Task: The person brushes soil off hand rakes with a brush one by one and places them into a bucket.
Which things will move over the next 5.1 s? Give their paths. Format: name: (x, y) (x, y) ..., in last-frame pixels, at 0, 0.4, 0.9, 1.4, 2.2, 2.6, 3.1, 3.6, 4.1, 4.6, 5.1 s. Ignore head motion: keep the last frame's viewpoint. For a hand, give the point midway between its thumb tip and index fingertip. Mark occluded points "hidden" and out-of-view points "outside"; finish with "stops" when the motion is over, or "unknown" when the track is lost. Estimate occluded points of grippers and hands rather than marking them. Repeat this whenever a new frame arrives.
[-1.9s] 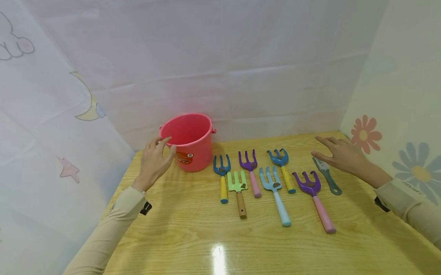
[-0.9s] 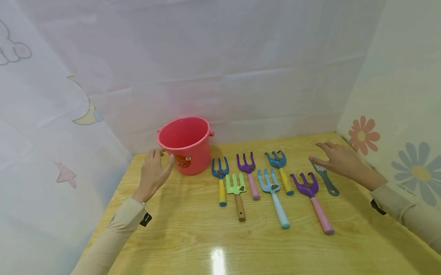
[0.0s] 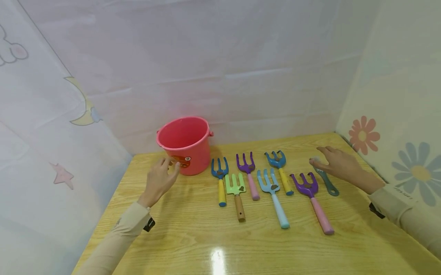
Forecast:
left hand: (181, 165) (185, 167) (187, 169) (190, 171) (196, 174) (200, 176) (203, 177) (208, 178) (210, 179) stops
right hand: (320, 156) (321, 158) (323, 160) (327, 166) (330, 175) (329, 179) (331, 182) (331, 181) (330, 180) (333, 179) (333, 176)

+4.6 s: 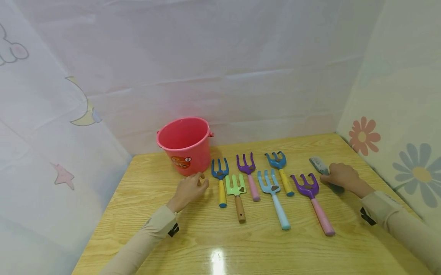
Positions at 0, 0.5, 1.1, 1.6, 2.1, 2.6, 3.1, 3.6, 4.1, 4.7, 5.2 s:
gray-green scrub brush: (326, 173) (328, 171) (327, 167) (325, 164) (322, 161) (321, 160) (318, 159) (315, 158) (313, 158) stops
left hand: (210, 181) (213, 182) (215, 183) (218, 185) (221, 185) (224, 187) stops
right hand: (334, 180) (334, 177) (336, 172) (331, 169) (330, 167) (327, 165) (324, 162) (320, 161) (318, 160) stops

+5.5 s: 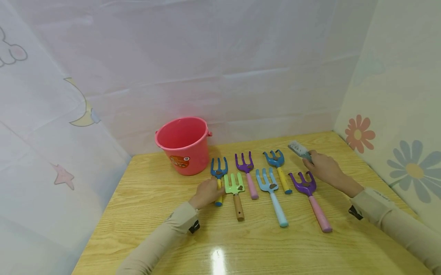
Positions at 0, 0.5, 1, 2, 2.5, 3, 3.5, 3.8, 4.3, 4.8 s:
gray-green scrub brush: (307, 155) (306, 156) (303, 157) (295, 156) (293, 157) (289, 157) (286, 157) (284, 157) (282, 156) (279, 155)
blue hand rake with yellow handle: (219, 180) (218, 180) (216, 180) (215, 178) (214, 176) stops
left hand: (224, 188) (222, 190) (220, 188) (219, 184) (220, 182) stops
right hand: (313, 158) (312, 159) (309, 160) (302, 159) (299, 160) (296, 160) (293, 160) (291, 160) (289, 159) (287, 160)

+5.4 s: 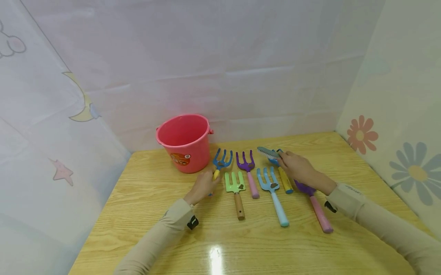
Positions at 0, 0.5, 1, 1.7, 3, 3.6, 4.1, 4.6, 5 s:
gray-green scrub brush: (276, 155) (270, 158) (264, 159) (254, 162) (248, 160) (249, 161) (244, 165) (247, 159) (245, 160)
right hand: (284, 158) (277, 159) (270, 161) (259, 166) (254, 162) stops

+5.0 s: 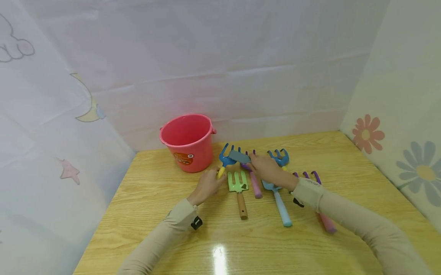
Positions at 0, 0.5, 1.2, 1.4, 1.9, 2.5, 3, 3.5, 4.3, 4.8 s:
gray-green scrub brush: (248, 160) (252, 157) (253, 159) (255, 160) (261, 159) (268, 160) (272, 160) (274, 159) stops
blue hand rake with yellow handle: (223, 169) (222, 169) (221, 169) (221, 169) (222, 168) (224, 167) (225, 166) (229, 162) (226, 150) (215, 140)
left hand: (229, 175) (228, 176) (228, 177) (228, 177) (227, 176) (227, 175) (229, 176) (233, 173) (230, 160) (217, 148)
right hand: (253, 162) (258, 160) (258, 161) (260, 162) (267, 164) (274, 160) (278, 162) (280, 162) stops

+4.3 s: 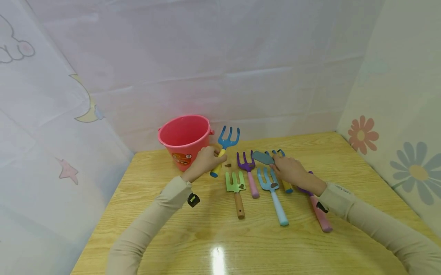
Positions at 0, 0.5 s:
blue hand rake with yellow handle: (223, 150) (213, 140)
left hand: (228, 160) (215, 148)

